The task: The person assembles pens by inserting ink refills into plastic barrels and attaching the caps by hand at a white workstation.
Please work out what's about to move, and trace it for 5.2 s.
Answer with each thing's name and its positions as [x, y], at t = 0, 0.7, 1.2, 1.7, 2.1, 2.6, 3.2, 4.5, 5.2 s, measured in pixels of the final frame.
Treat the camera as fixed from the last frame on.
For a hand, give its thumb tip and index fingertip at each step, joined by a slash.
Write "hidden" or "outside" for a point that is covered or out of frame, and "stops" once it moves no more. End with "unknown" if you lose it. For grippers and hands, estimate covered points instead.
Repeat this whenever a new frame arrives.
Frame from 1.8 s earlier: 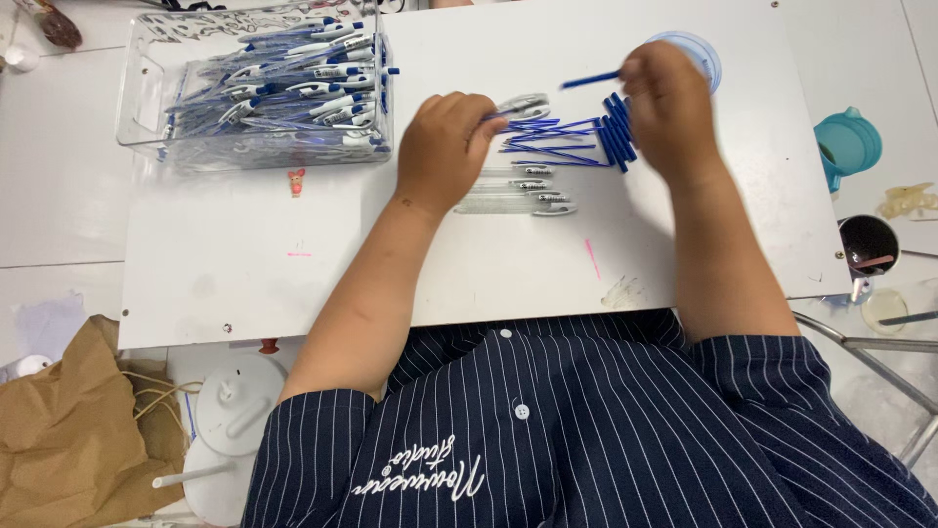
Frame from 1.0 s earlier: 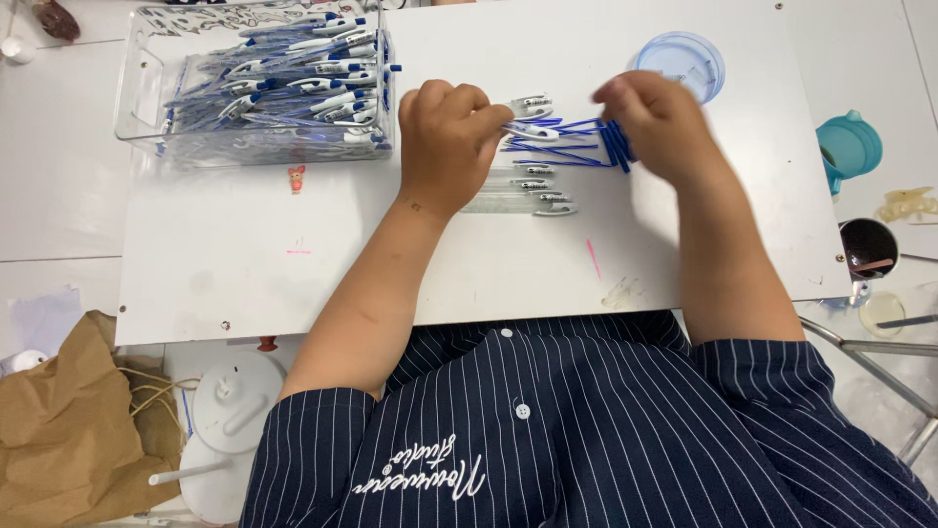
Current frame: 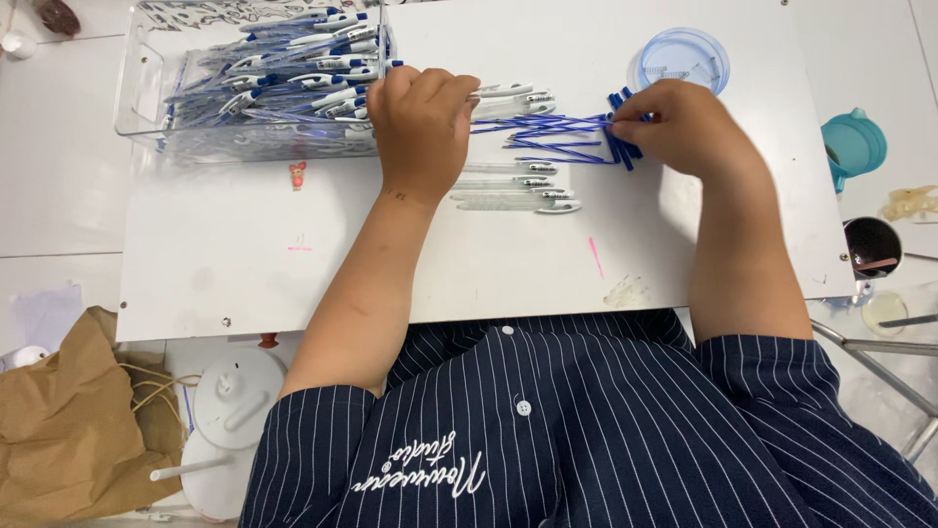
clear pen barrel with white clip: [481, 94] [500, 109] [534, 124] [508, 158] stops
clear pen barrel with white clip: hidden hidden hidden hidden hidden [325, 79] [515, 125] [498, 118] [504, 122]
blue pen plunger: hidden hidden hidden hidden hidden hidden [559, 122] [638, 108] hidden
left hand: [458, 101]/[475, 92] [487, 119]/[487, 117] [526, 138]/[526, 137] [513, 163]/[511, 160] [344, 47]/[330, 47] [326, 90]/[336, 74] [518, 132]/[525, 107] [491, 129]/[485, 132] [478, 111]/[511, 110]
right hand: [618, 128]/[610, 131] [601, 129]/[593, 134] [539, 143]/[530, 134] [693, 58]/[681, 63] [682, 63]/[683, 65] [683, 78]/[682, 73] [565, 123]/[560, 115] [651, 121]/[649, 130] [568, 140]/[556, 147]

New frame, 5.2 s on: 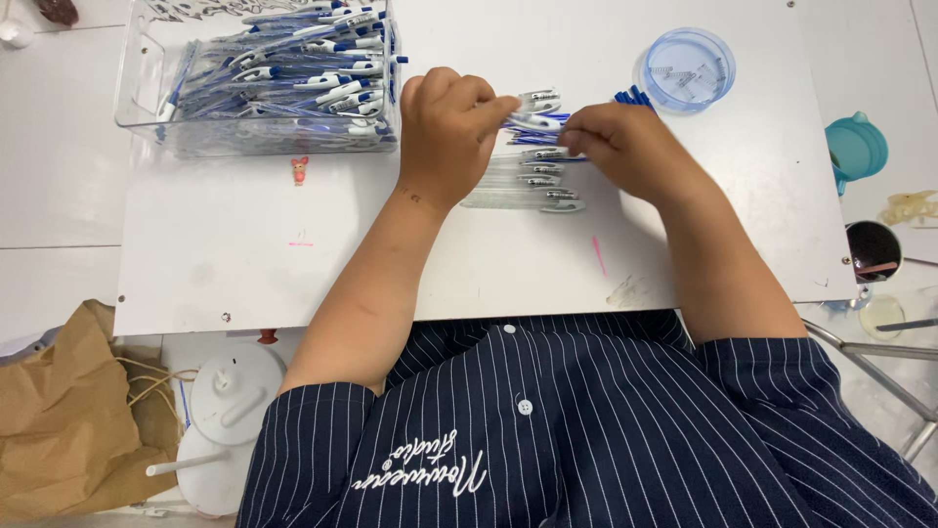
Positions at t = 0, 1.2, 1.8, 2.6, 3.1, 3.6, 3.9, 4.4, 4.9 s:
clear pen barrel with white clip: [510, 119] [508, 104] [518, 107] [509, 147] [499, 148] [499, 148] hidden hidden hidden
clear pen barrel with white clip: hidden hidden hidden hidden hidden [303, 41] [369, 72] [496, 129] [557, 103]
left hand: [483, 107]/[517, 107] [503, 115]/[509, 99] [518, 120]/[526, 105] [513, 159]/[516, 139] [358, 48]/[348, 69] [335, 24]/[329, 85] [513, 140]/[485, 73] [557, 205]/[548, 101] [525, 120]/[538, 103]
right hand: [573, 137]/[561, 145] [609, 125]/[600, 121] [576, 142]/[572, 104] [692, 75]/[690, 67] [707, 62]/[705, 94] [685, 52]/[682, 62] [532, 158]/[532, 145] [532, 193]/[526, 182] [621, 97]/[620, 89]

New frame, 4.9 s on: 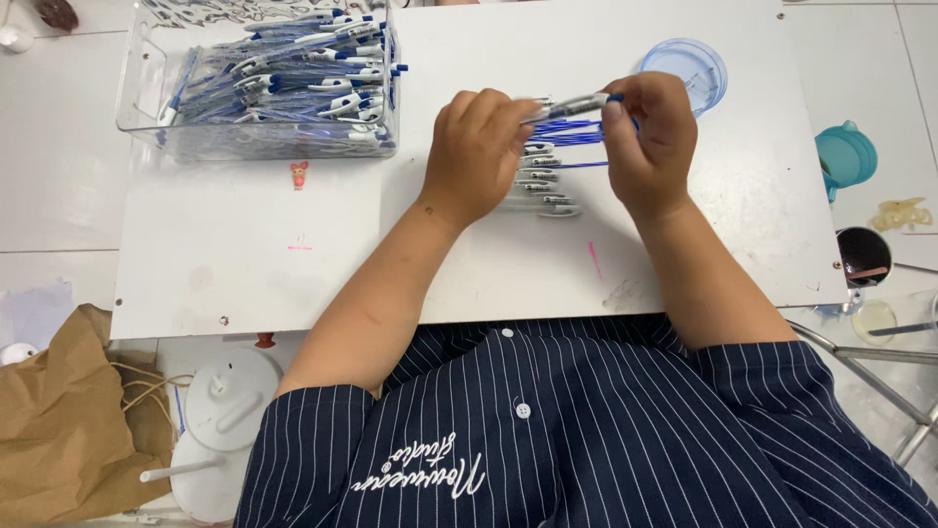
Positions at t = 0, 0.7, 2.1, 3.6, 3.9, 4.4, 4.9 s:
clear pen barrel with white clip: [554, 110] [516, 100] [509, 93] [509, 152] [503, 164] stops
blue ink refill: hidden [581, 91] [575, 109] hidden hidden hidden hidden
left hand: [523, 127]/[535, 110] [487, 110]/[498, 109] [480, 107]/[491, 100] [488, 150]/[506, 146] [454, 83]/[439, 63] [364, 60]/[349, 123] [394, 63]/[363, 1]
right hand: [617, 105]/[616, 97] [666, 87]/[658, 105] [627, 104]/[626, 111] [689, 60]/[679, 60] [682, 67]/[695, 56] [678, 69]/[686, 74] [642, 66]/[647, 43]

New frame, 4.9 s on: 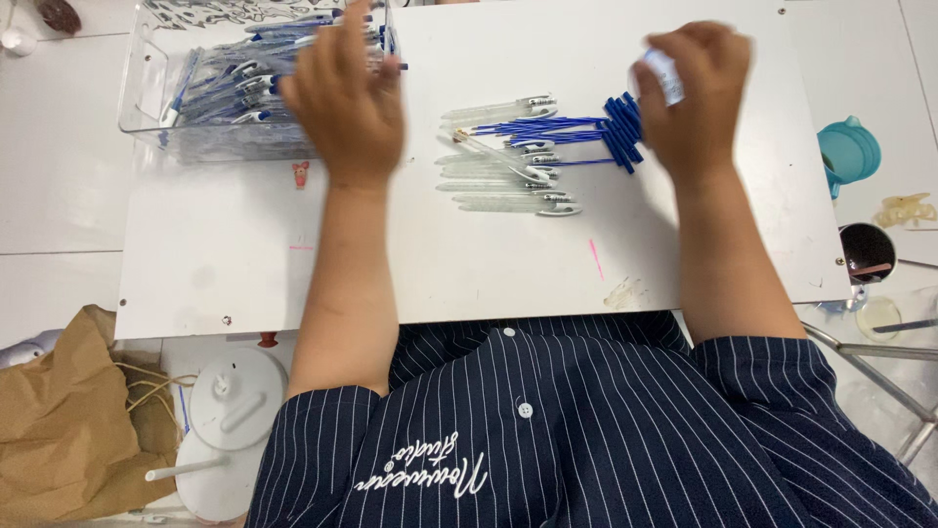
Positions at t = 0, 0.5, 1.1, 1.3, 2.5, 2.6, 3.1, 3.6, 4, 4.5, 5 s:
clear pen barrel with white clip: [352, 37] [466, 109] [548, 106] [545, 110] [514, 104] [504, 90] [513, 107] [535, 121] [506, 143] [498, 159] [498, 159]
blue ink refill: hidden hidden hidden hidden [595, 94] [628, 78] hidden hidden hidden hidden hidden
left hand: [394, 62]/outside [540, 160]/[545, 85] [499, 121]/[506, 120] [495, 123]/[505, 120] [469, 117]/[483, 120] [453, 115]/[473, 112] [484, 116]/[504, 106] [485, 100]/[526, 101] [482, 142]/[492, 139] [481, 150]/[478, 139] [341, 87]/[339, 50]
right hand: [643, 63]/[649, 40] [529, 158]/[530, 160] [620, 93]/[612, 92] [613, 101]/[609, 110] [637, 100]/[637, 109] [666, 89]/[651, 91] [609, 81]/[580, 94] [578, 92]/[573, 135] [683, 52]/[666, 74] [667, 72]/[667, 59] [675, 76]/[670, 72]

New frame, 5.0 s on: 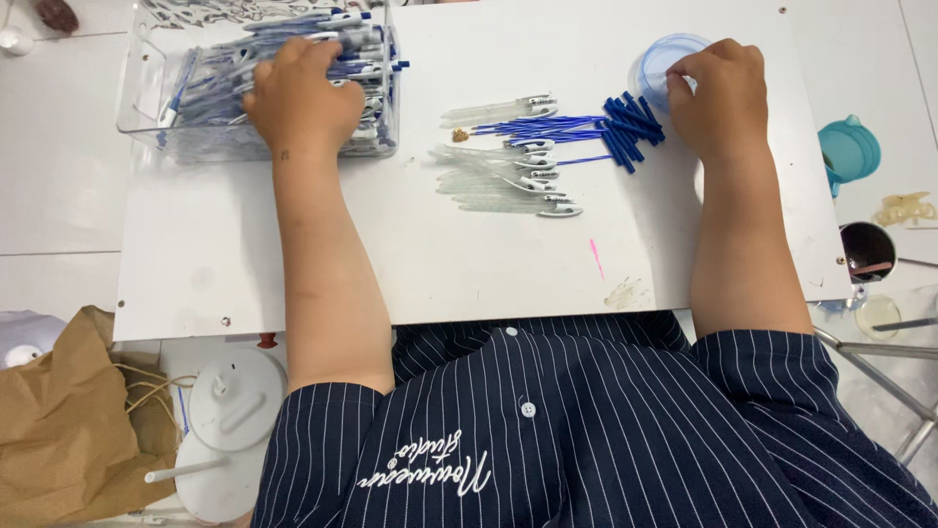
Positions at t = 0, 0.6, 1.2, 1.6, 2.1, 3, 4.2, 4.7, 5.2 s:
clear pen barrel with white clip: [325, 66] [297, 42] [524, 113] [521, 121] [478, 95] [484, 95] [486, 96] [494, 98] [480, 102]
blue pen plunger: hidden hidden [579, 103] [582, 112] [689, 42] hidden hidden hidden hidden
blue ink refill: hidden hidden hidden hidden [535, 71] [575, 87] hidden hidden hidden
left hand: [342, 87]/[339, 49] [293, 63]/[294, 46] [503, 123]/[519, 114] [515, 129]/[526, 121] [469, 106]/[475, 96] [472, 106]/[483, 94] [454, 109]/[490, 97] [504, 104]/[487, 111] [337, 57]/[356, 63]
right hand: [676, 75]/[670, 71] [719, 52]/[701, 52] [589, 105]/[581, 101] [594, 102]/[594, 129] [733, 54]/[723, 86] [631, 95]/[620, 93] [655, 54]/[652, 53] [662, 66]/[657, 71] [659, 70]/[659, 77]

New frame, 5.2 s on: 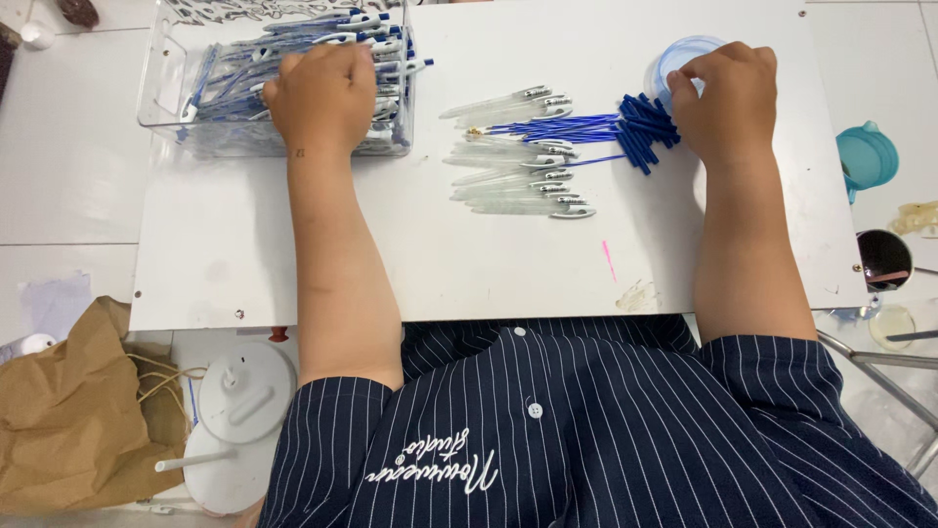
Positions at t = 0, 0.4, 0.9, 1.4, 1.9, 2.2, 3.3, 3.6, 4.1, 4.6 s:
clear pen barrel with white clip: hidden [363, 71] [427, 32] [558, 110] [543, 118] [520, 99] [514, 96] [520, 95] [558, 115] [504, 90]
blue pen plunger: hidden [418, 45] [506, 70] [618, 101] [653, 82] [676, 70] hidden hidden hidden hidden
blue ink refill: hidden hidden hidden hidden hidden [607, 80] [628, 74] hidden hidden hidden
left hand: [356, 54]/[373, 60] [352, 84]/[369, 74] [411, 50]/[420, 42] [539, 123]/[541, 127] [531, 126]/[536, 130] [511, 103]/[513, 118] [500, 104]/[503, 110] [507, 105]/[511, 104] [537, 98]/[565, 112] [489, 96]/[505, 85]
right hand: [677, 72]/[677, 79] [693, 77]/[692, 73] [671, 60]/[661, 60] [612, 119]/[597, 106] [617, 107]/[611, 137] [714, 70]/[704, 96] [677, 84]/[669, 83] [621, 114]/[617, 93] [601, 78]/[583, 125] [681, 43]/[665, 60]

